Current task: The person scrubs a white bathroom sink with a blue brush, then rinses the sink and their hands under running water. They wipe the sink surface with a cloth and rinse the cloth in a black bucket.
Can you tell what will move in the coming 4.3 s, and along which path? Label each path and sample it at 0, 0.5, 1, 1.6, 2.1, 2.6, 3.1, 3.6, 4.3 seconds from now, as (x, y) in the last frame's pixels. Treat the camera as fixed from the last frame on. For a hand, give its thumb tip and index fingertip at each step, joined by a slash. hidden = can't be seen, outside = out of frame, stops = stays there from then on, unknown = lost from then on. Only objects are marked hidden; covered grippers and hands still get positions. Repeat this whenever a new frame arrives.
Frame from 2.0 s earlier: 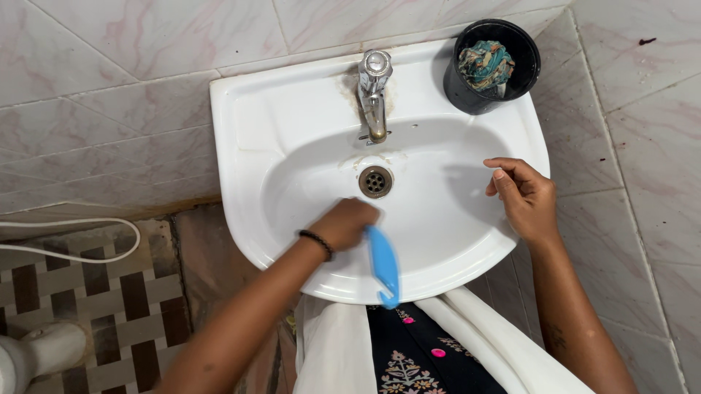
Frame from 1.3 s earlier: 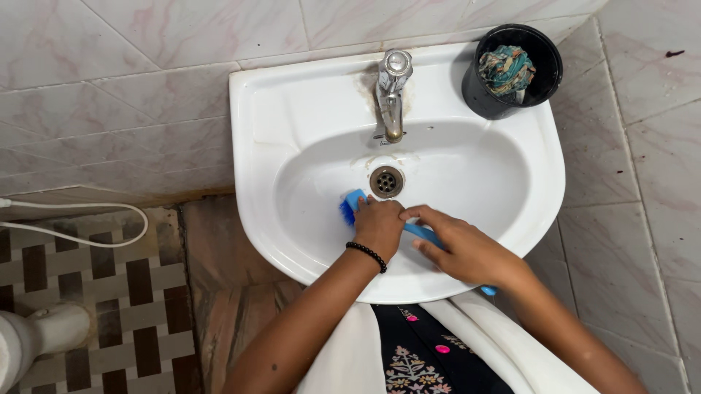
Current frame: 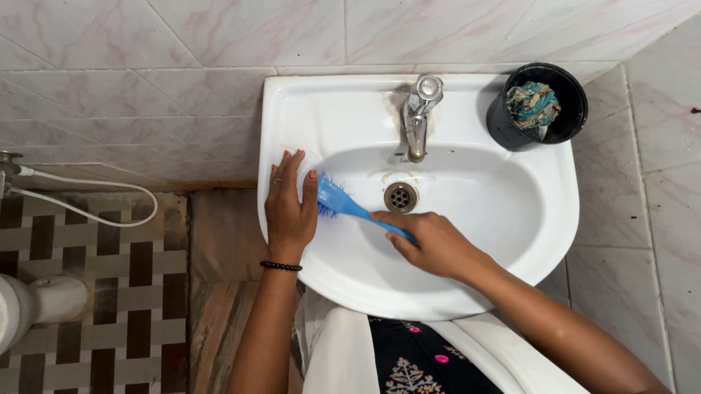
blue scrub brush: (389, 227) (406, 195) (414, 198) (317, 140) (400, 129) (316, 162) (343, 177) (361, 179) (401, 157)
left hand: (314, 174)/(302, 153) (313, 176)/(303, 157) (311, 175)/(300, 153) (307, 183)/(272, 145) stops
right hand: (393, 239)/(376, 217) (426, 208)/(399, 196) (425, 215)/(401, 191) (344, 157)/(329, 133) (414, 139)/(403, 116) (341, 173)/(330, 148) (367, 187)/(355, 159) (369, 193)/(357, 163) (396, 172)/(386, 146)

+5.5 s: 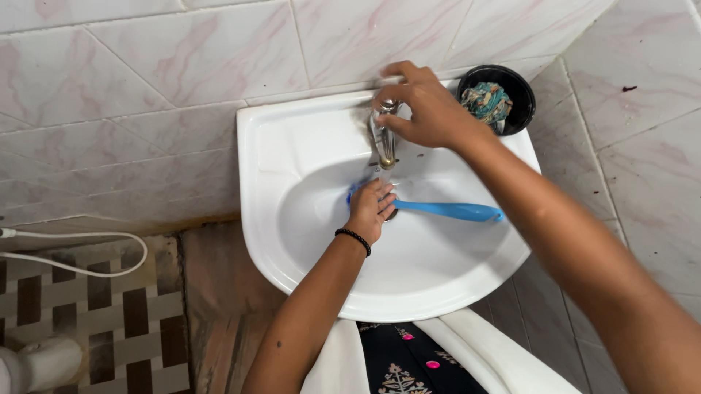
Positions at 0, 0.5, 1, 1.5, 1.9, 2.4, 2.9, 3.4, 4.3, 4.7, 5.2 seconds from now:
blue scrub brush: (427, 207) (427, 207) (427, 207) (427, 207) (446, 199) (430, 161) (457, 197) (432, 53) (416, 74) stops
left hand: (379, 177)/(386, 179) (376, 173)/(385, 174) (377, 174)/(396, 162) (374, 173)/(377, 171) (388, 234)/(389, 199) (374, 209)/(368, 193) (374, 229)/(368, 189) (347, 190)/(350, 185) (358, 169)/(377, 165) (350, 173)/(368, 169) (300, 177)/(288, 164)
right hand: (386, 123)/(376, 101) (398, 170)/(389, 171) (358, 159)/(372, 184) (392, 169)/(379, 168) (424, 196)/(418, 205) (379, 175)/(369, 179) (455, 214)/(423, 204) (436, 65)/(425, 57) (406, 175)/(395, 170) (392, 175)/(382, 173) (304, 180)/(303, 140)

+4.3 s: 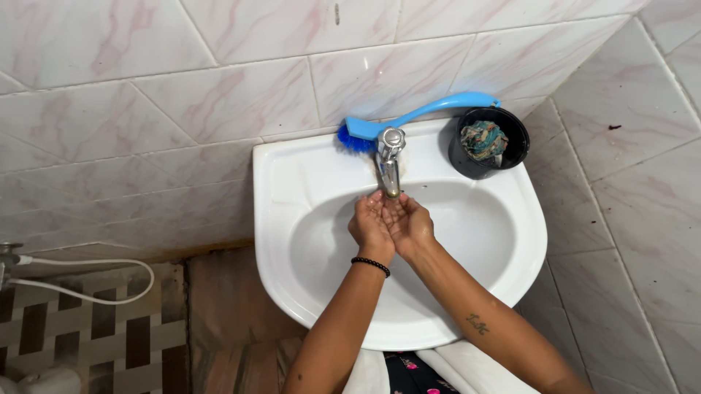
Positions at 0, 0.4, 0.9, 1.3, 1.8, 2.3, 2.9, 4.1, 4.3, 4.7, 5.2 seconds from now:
left hand: (362, 195)/(380, 191) (355, 199)/(371, 195) (307, 204)/(294, 191) (299, 206)/(278, 185) (326, 189)/(303, 161) (326, 184)/(306, 152) (378, 195)/(371, 161) (326, 273)/(296, 230) (389, 298)/(359, 269) (372, 285)/(357, 256) (443, 250)/(428, 238)
right hand: (408, 201)/(397, 196) (394, 200)/(385, 198) (310, 206)/(310, 168) (287, 192)/(283, 156) (397, 202)/(390, 200) (327, 162)/(319, 152) (402, 190)/(390, 189) (351, 260)/(337, 252) (406, 220)/(395, 216) (391, 255)/(382, 264) (473, 226)/(471, 219)

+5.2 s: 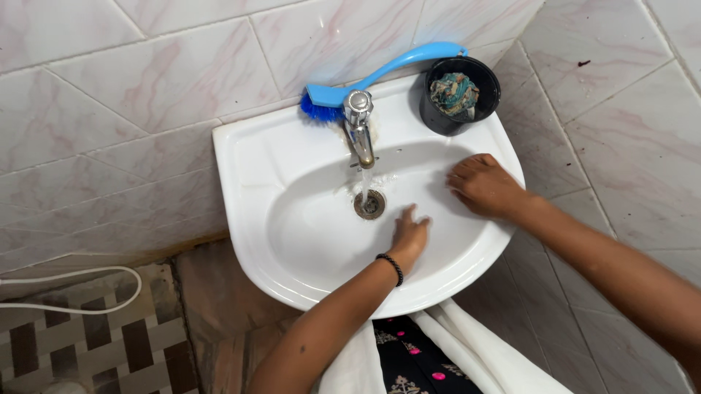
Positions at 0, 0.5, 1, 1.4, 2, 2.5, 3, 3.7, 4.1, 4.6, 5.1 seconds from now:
small black bucket: (459, 95) (459, 95) (459, 95) (459, 95) (459, 95) (459, 95) (459, 95) (459, 95) (459, 95) (464, 101) (465, 55)
left hand: (426, 221)/(411, 211) (350, 171)/(366, 167) (355, 183)/(363, 182) (332, 174)/(350, 166) (344, 186)/(349, 184) (292, 203)/(301, 193) (313, 199)/(318, 193) (341, 182)/(356, 177) (344, 181)/(362, 173) (456, 137)/(452, 98) (460, 78)/(442, 56)
right hand: (451, 192)/(449, 186) (397, 168)/(390, 171) (455, 235)/(455, 219) (385, 165)/(370, 166) (413, 174)/(401, 177) (326, 185)/(317, 194) (419, 173)/(412, 174) (402, 136)/(387, 128) (386, 175)/(372, 174) (387, 162)/(385, 167) (408, 125)/(420, 113)

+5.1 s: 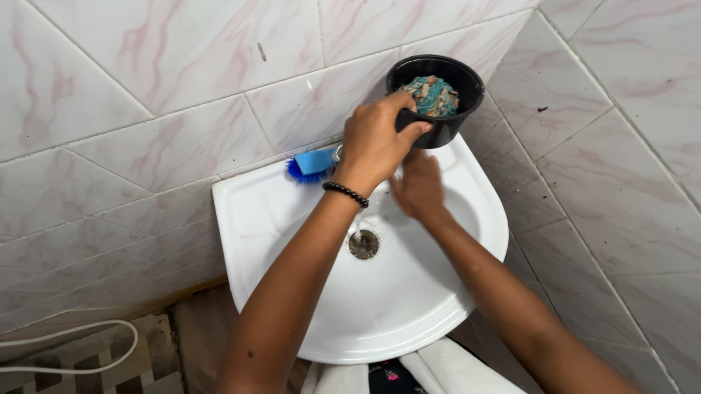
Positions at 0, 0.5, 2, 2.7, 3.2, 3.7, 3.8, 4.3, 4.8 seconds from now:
small black bucket: (435, 101) (407, 113) (410, 121) (439, 135) (442, 143) stops
left hand: (430, 127)/(412, 109) (400, 144)/(382, 130) (401, 155)/(388, 140) (426, 166)/(417, 151) (363, 232)/(366, 232) (350, 220)/(369, 222) (366, 229)/(376, 226) (357, 222)/(366, 220) (357, 226)/(366, 227)
right hand: (389, 163)/(400, 151) (420, 167)/(417, 157) (420, 172)/(414, 158) (385, 245)/(376, 236) (374, 214)/(356, 221) (337, 230)/(343, 242) (334, 240)/(343, 243) (369, 206)/(351, 191) (344, 179)/(344, 151)

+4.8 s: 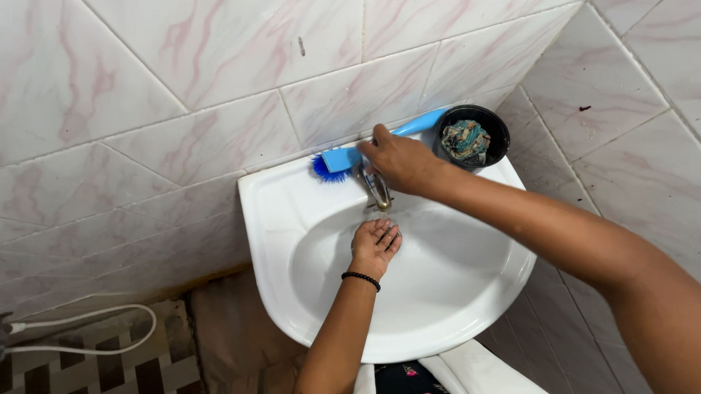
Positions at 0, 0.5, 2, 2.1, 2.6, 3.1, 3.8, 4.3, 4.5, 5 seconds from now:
teal patterned cloth: (466, 140) (466, 140) (466, 134) (458, 134) (277, 214) (286, 192) (270, 216) (254, 207) (273, 278) (267, 278)
chrome tap knob: (373, 151) (359, 160) stops
left hand: (374, 223)/(382, 224) (352, 226)/(353, 224) (285, 275)/(287, 268) (282, 277)/(283, 269) (295, 278)/(288, 262) (293, 275)/(291, 268) (279, 283)/(262, 267) (270, 287)/(252, 265) (260, 295)/(243, 269) (240, 308)/(231, 274)
right hand: (364, 175)/(365, 147) (407, 140)/(406, 129) (469, 135)/(458, 126) (463, 135)/(447, 126) (282, 262)/(259, 232) (298, 203)/(276, 188) (287, 229)/(256, 223) (273, 224)/(245, 201) (292, 284)/(261, 275) (286, 297)/(258, 278)

